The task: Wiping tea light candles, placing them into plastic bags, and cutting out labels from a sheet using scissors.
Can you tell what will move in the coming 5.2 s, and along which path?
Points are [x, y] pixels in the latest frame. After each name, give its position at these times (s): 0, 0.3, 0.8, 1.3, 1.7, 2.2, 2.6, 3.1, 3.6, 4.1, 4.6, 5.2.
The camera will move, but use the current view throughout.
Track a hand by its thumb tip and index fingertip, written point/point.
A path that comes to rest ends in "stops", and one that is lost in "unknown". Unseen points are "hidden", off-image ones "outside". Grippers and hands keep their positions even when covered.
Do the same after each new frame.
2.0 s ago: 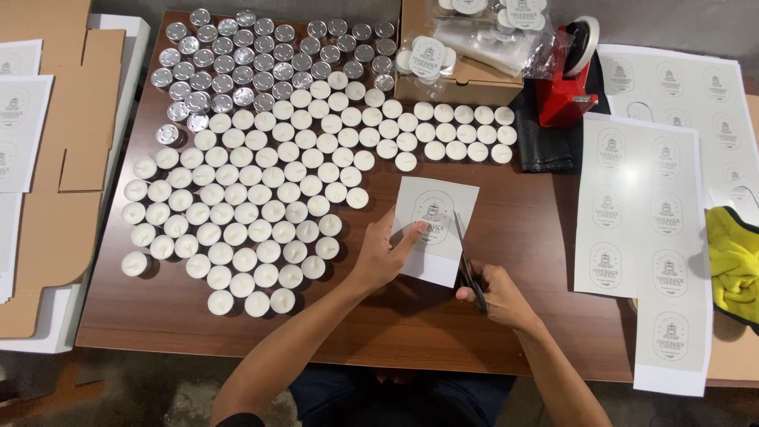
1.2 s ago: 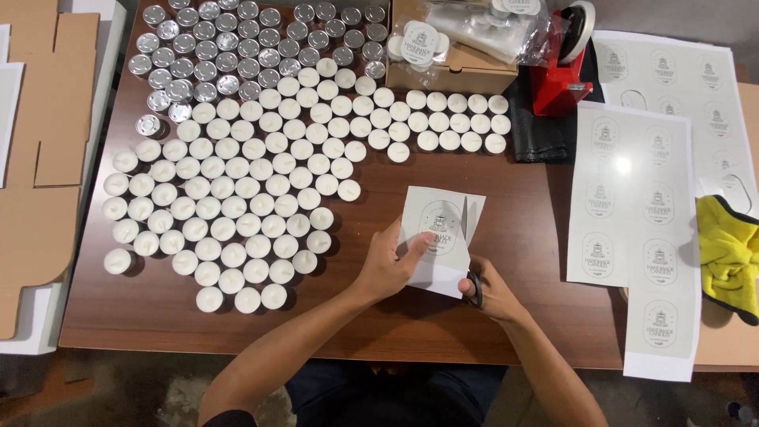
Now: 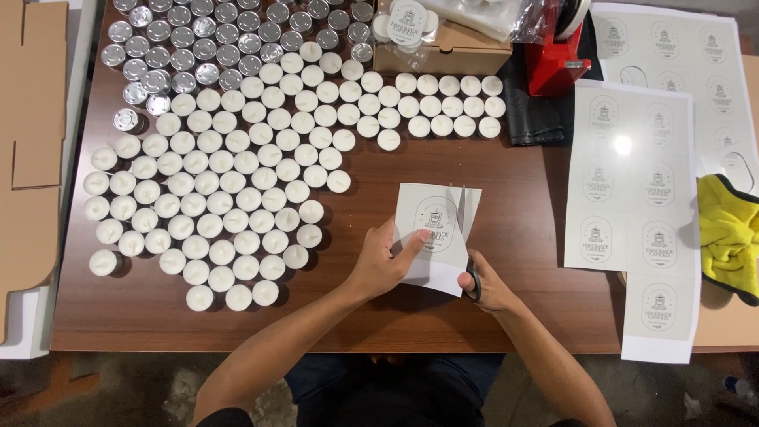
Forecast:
paper piece with one printed label: [433, 237] [432, 237] [433, 240] [435, 240] [434, 241] [434, 241] [432, 241] [429, 242] [424, 243] [420, 244] stops
left hand: [431, 225]/[425, 238] [432, 228]/[424, 239] [434, 229]/[422, 242] [435, 230]/[423, 243] [432, 232]/[424, 241] [428, 232]/[424, 238] [427, 232]/[421, 238] [425, 236]/[422, 241] [419, 236]/[414, 242] [417, 238]/[414, 241] stops
right hand: [459, 274]/[445, 260] [463, 276]/[448, 263] [459, 275]/[445, 258] [454, 276]/[426, 257] [449, 282]/[430, 266] [447, 282]/[434, 265] [446, 284]/[439, 266] [451, 288]/[451, 272] [451, 293]/[457, 280] stops

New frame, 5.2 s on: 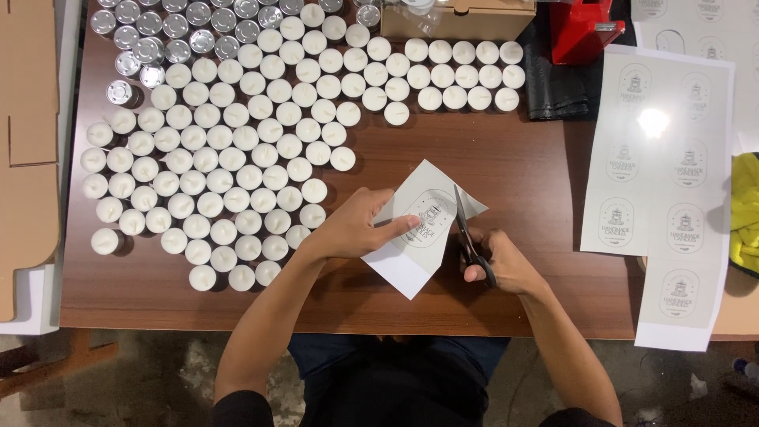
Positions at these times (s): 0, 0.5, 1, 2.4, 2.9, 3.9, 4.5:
black-handled scissors: [466, 236] [464, 236] [463, 236] [445, 211] stops
paper piece with one printed label: [422, 227] [422, 227] [420, 228] [401, 187] [393, 192] stops
left hand: [421, 222]/[422, 220] [419, 222]/[421, 222] [421, 224]/[416, 228] [429, 211]/[431, 204] [414, 203]/[429, 228] [423, 196]/[420, 231] [432, 204]/[420, 237]
right hand: [457, 282]/[469, 266] [457, 279]/[469, 267] [455, 275]/[471, 265] [414, 241]/[426, 236] [411, 246]/[426, 240] [418, 248]/[436, 249] [422, 241]/[433, 243]

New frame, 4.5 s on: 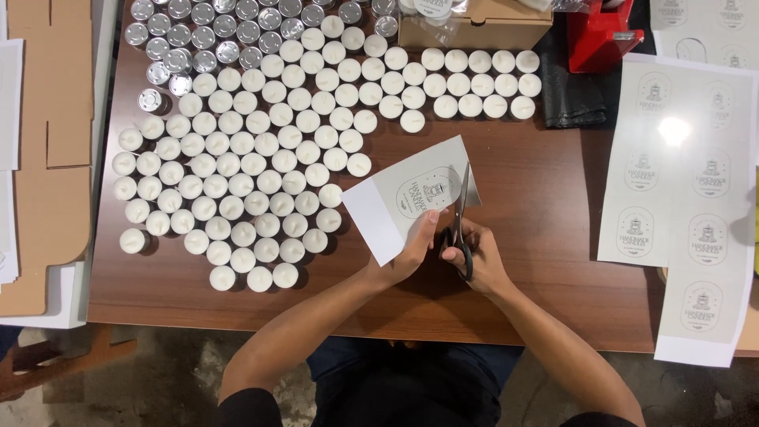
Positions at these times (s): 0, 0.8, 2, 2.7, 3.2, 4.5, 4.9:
left hand: [446, 211]/[434, 243] [443, 210]/[431, 240] [450, 217]/[441, 223] [445, 218]/[438, 210] [444, 217]/[435, 204] [435, 220]/[426, 196] [422, 216]/[415, 209]

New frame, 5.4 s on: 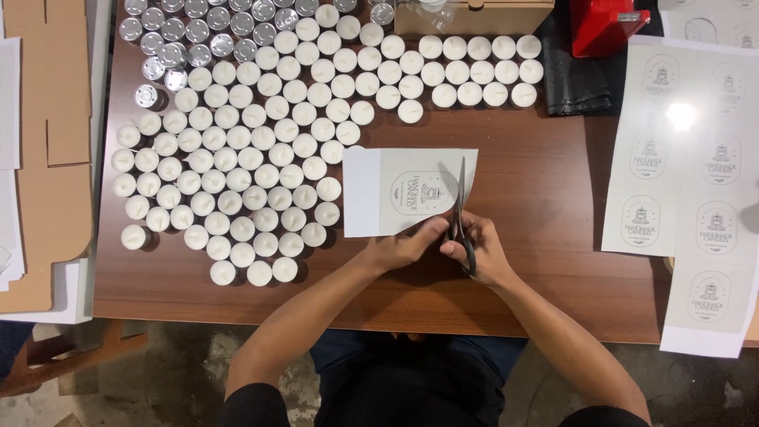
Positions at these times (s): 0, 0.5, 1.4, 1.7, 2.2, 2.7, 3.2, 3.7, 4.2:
paper piece with one printed label: [407, 192] [400, 193] [400, 189] [399, 188] [399, 187] [400, 185] [399, 184] [396, 182] [393, 181]
left hand: [465, 221]/[449, 214] [441, 202]/[435, 216] [433, 204]/[434, 219] [434, 204]/[434, 218] [434, 204]/[432, 213] [429, 209]/[428, 206] [428, 212]/[426, 206] [424, 210]/[423, 206] [424, 210]/[410, 223]
right hand: [435, 240]/[447, 239] [428, 245]/[440, 242] [431, 252]/[451, 252] [430, 251]/[451, 251] [432, 252]/[451, 252] [433, 255]/[453, 254] [432, 256]/[451, 253] [432, 254]/[452, 253] [436, 260]/[450, 251]

